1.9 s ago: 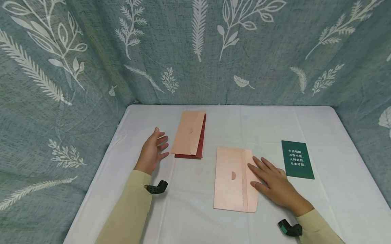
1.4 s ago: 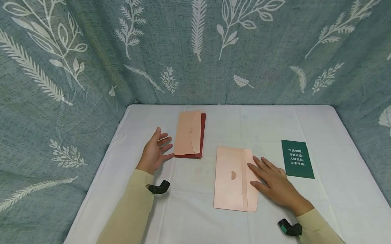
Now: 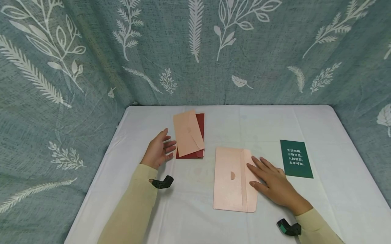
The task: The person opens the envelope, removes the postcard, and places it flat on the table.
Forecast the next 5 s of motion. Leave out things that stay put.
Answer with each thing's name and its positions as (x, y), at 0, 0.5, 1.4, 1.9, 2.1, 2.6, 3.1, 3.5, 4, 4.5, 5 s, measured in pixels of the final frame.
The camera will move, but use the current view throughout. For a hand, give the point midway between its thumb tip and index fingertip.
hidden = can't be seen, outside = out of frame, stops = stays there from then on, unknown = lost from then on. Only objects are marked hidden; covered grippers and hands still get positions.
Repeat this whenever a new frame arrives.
pink envelope: (188, 133) (188, 133) (190, 132) (193, 131) (197, 131) (198, 131) stops
left hand: (163, 132) (160, 126) (167, 123) (168, 123) (168, 122) (171, 122) (180, 122) (179, 126) (183, 129) (182, 126) (181, 124)

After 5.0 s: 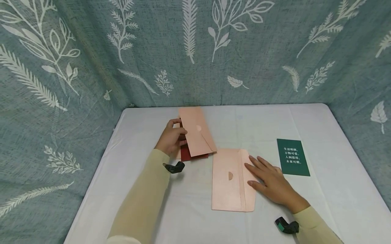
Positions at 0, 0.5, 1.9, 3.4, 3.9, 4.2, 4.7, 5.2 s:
pink envelope: (197, 131) (205, 138) (226, 177) (230, 180) stops
left hand: (178, 125) (185, 132) (205, 167) (216, 184) stops

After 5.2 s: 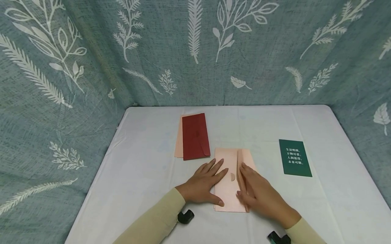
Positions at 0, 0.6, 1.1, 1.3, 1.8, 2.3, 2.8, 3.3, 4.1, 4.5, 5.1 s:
right hand: (230, 176) (240, 177) (240, 176) (240, 176) (240, 176) (240, 175) (240, 175) (240, 176) (240, 160) (242, 159) (234, 167)

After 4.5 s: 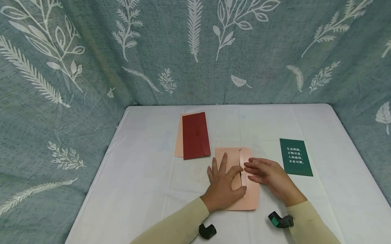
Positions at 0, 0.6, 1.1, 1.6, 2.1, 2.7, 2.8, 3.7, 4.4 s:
green postcard with white text: hidden hidden hidden hidden (242, 177) (243, 173) (244, 172) (248, 171) (249, 169)
right hand: (242, 159) (234, 166) (231, 171) (229, 171) (229, 171) (232, 170) (233, 170) (242, 173) (246, 164)

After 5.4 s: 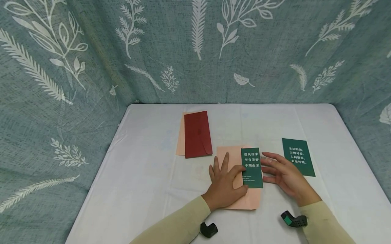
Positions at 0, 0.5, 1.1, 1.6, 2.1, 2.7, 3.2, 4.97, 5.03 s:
green postcard with white text: (251, 168) (252, 168) (252, 168) (257, 168) (261, 167) (269, 164) (277, 163) (299, 157) (300, 157)
right hand: (254, 155) (246, 157) (248, 159) (254, 160) (260, 160) (269, 158) (276, 157) (298, 150) (299, 149)

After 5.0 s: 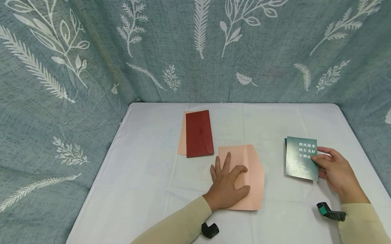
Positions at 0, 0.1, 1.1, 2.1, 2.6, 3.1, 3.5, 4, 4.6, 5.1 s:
right hand: (301, 151) (302, 151) (307, 149) (262, 158) (244, 166) stops

